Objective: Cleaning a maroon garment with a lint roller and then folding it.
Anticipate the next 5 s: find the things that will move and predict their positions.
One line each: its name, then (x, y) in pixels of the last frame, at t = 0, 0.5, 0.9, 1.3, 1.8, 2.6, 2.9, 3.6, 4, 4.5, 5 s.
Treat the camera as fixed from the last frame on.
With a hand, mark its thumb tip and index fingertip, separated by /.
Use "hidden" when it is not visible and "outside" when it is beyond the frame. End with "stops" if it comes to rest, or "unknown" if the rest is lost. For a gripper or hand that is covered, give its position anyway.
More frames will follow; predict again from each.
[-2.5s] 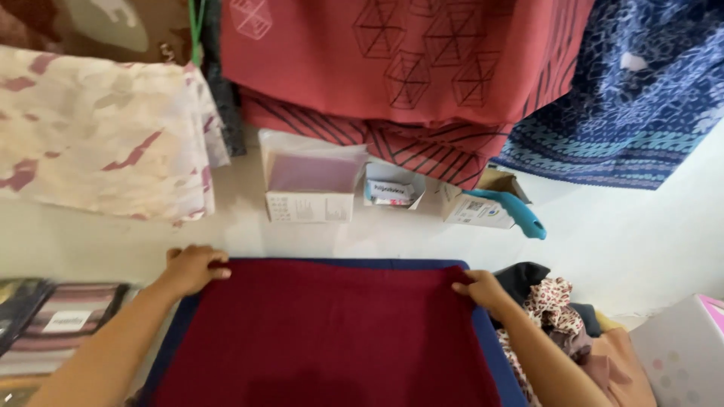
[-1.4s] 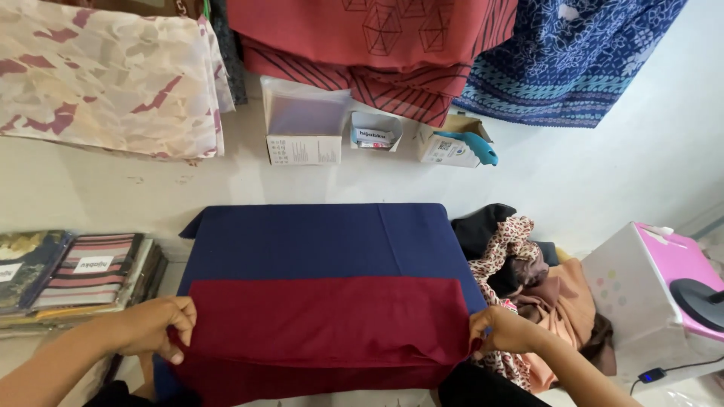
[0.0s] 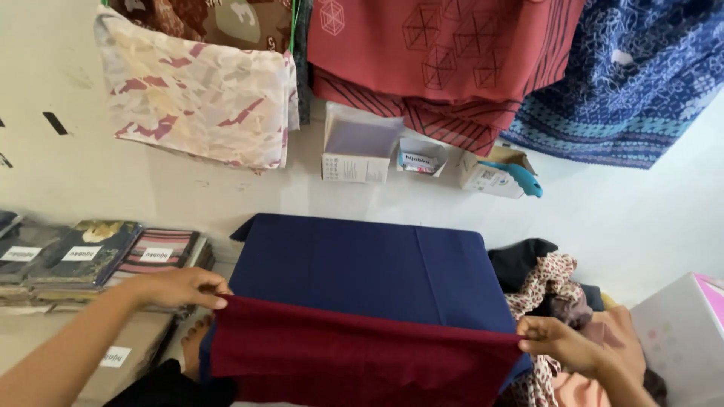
maroon garment: (362, 356) (376, 289) (365, 291) (365, 286) stops
blue lint roller: (511, 174) (511, 174) (511, 174) (511, 174) (511, 174) (495, 162) (513, 157) (337, 242) (321, 237) (490, 269) (354, 232)
left hand: (223, 302)/(216, 304) (239, 187)/(238, 187) (277, 216)/(272, 216) (328, 228)/(328, 217) (300, 249)/(299, 231) (272, 266)/(277, 251) (262, 267)/(269, 258) (267, 269)/(260, 262) (289, 234)/(289, 224) (292, 247)/(289, 227) (293, 245)/(290, 230)
right hand: (520, 346)/(523, 345) (532, 232)/(534, 227) (484, 247)/(486, 246) (402, 245)/(408, 231) (442, 259)/(447, 244) (501, 174)/(512, 162) (532, 177)/(540, 159) (367, 249)/(356, 237) (358, 243)/(337, 228) (536, 272)/(506, 256) (381, 237)/(369, 224)

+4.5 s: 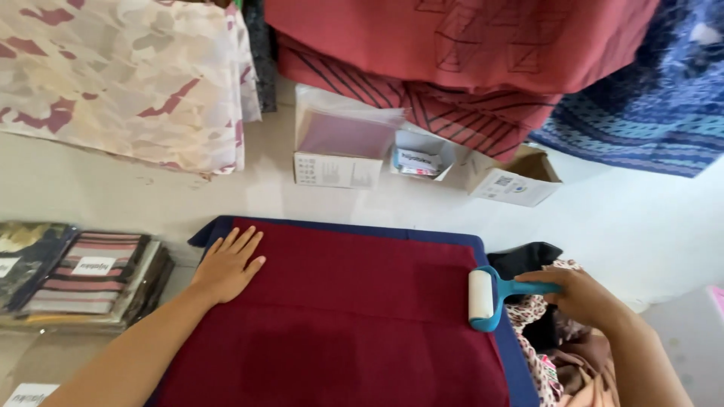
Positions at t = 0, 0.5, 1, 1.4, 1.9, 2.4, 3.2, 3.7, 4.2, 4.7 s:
blue lint roller: (500, 294) (336, 251) (487, 274) (402, 260) (468, 291) (389, 256) (474, 264) (586, 187) (561, 191) (560, 190)
left hand: (260, 261)/(256, 233) (260, 259)/(258, 237) (261, 259)/(259, 237) (258, 257)/(256, 235) (259, 254)/(256, 233) (258, 255)/(256, 233) (260, 255)/(258, 233) (259, 262)/(256, 230) (292, 332)/(304, 302) outside/(272, 364)
right hand: (556, 300)/(519, 278) (370, 255)/(355, 239) (521, 273)/(500, 257) (444, 270)/(424, 250) (508, 285)/(480, 273) (429, 257)/(408, 239) (512, 262)/(487, 246) (624, 237)/(620, 199) (576, 217)/(585, 195) (499, 369)/(503, 337)

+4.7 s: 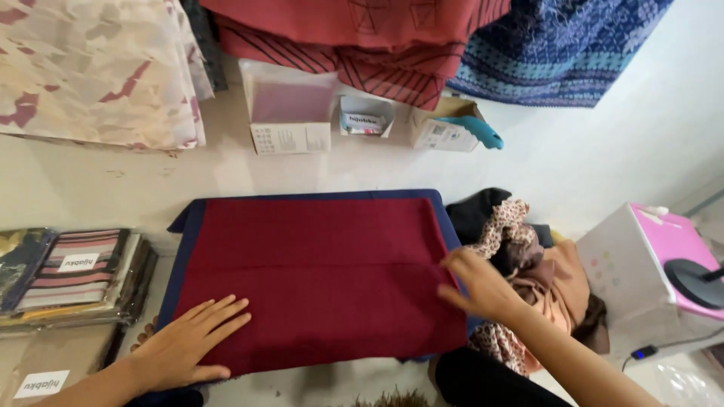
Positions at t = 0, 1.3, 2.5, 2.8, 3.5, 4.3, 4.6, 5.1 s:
maroon garment: (320, 277) (315, 254) (318, 277) (321, 278) (320, 252) (319, 252) (328, 248) (330, 250)
left hand: (229, 370)/(247, 314) (209, 271)/(189, 268) (175, 358)/(175, 347) (171, 341)/(159, 328) (210, 217)/(203, 213) (214, 214)/(210, 211) (216, 212)/(213, 210) (212, 211)/(210, 205)
right hand: (443, 289)/(444, 263) (439, 257)/(444, 266) (477, 336)/(472, 330) (476, 323)/(475, 311) (428, 218)/(428, 219) (425, 206)/(427, 208) stops

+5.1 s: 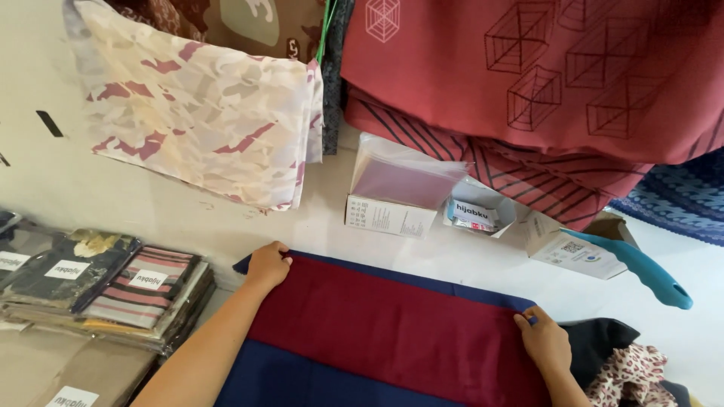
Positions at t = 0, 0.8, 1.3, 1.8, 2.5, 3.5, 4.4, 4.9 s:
maroon garment: (396, 333) (419, 308) (403, 380) (387, 372) (388, 383) stops
blue lint roller: (631, 261) (631, 261) (631, 261) (631, 261) (631, 261) (675, 241) (282, 383) (434, 405)
left hand: (286, 260)/(285, 252) (243, 243)/(241, 238) (233, 292)/(234, 282) (270, 312)/(267, 298) (314, 355)/(310, 311) (261, 372)/(261, 333) (265, 341)/(270, 312) (268, 352)/(272, 317)
right hand: (519, 315)/(523, 318) (630, 337)/(622, 328) (605, 363)/(600, 357) (535, 361)/(547, 355) (477, 380)/(489, 343) (709, 312)/outside (316, 390)/(297, 367) (471, 401)/(439, 387)

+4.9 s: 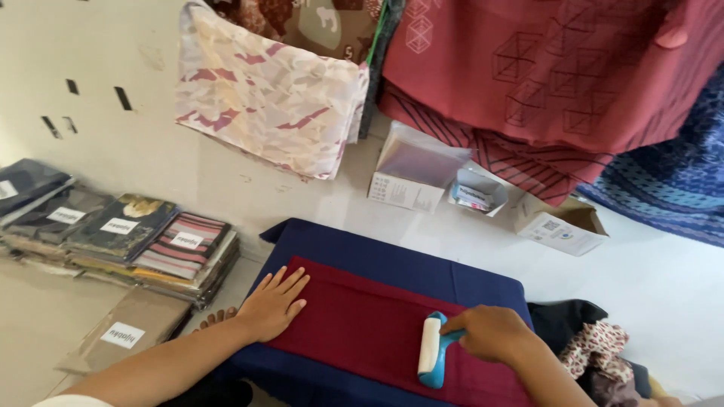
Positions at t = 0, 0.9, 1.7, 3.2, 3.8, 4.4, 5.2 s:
blue lint roller: (438, 346) (432, 314) (460, 325) (472, 355) (481, 353) (455, 380) (510, 389)
left hand: (301, 302)/(304, 277) (303, 303)/(305, 276) (323, 308)/(325, 277) (326, 307)/(327, 275) (325, 306)/(326, 276) (325, 309)/(328, 275) (313, 334)/(321, 298)
right hand: (468, 341)/(442, 333) (467, 308)/(440, 301) (501, 326)/(476, 315) (524, 360)/(489, 344) (538, 369)/(504, 345) (513, 393)/(479, 366) outside/(534, 381)

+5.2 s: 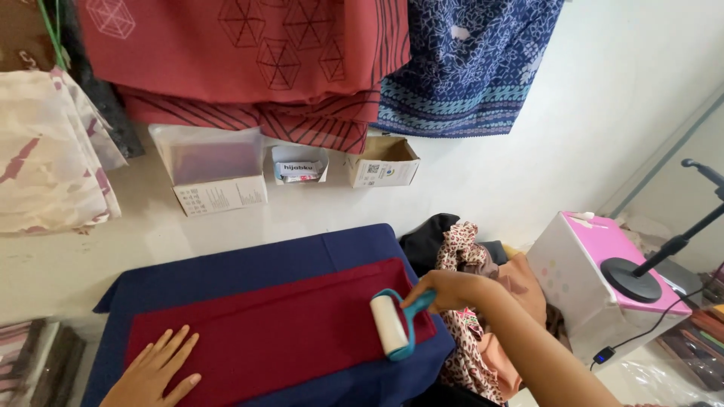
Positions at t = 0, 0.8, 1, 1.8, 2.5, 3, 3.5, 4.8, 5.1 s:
blue lint roller: (398, 320) (399, 282) (388, 264) (402, 278) (338, 264) (320, 288) (363, 271) (209, 303) (235, 295)
left hand: (198, 378)/(194, 336) (193, 371)/(183, 333) (194, 370)/(183, 330) (193, 370)/(183, 332) (173, 366)/(163, 333) (173, 363)/(163, 331) (172, 361)/(162, 329) (163, 358)/(155, 327) (161, 360)/(154, 329)
right hand: (441, 311)/(405, 305) (417, 285)/(417, 279) (409, 273)/(406, 264) (428, 275)/(415, 264) (362, 259)/(342, 252) (348, 272)/(321, 275) (372, 265)/(355, 262) (243, 294)/(214, 288) (267, 290)/(238, 285)

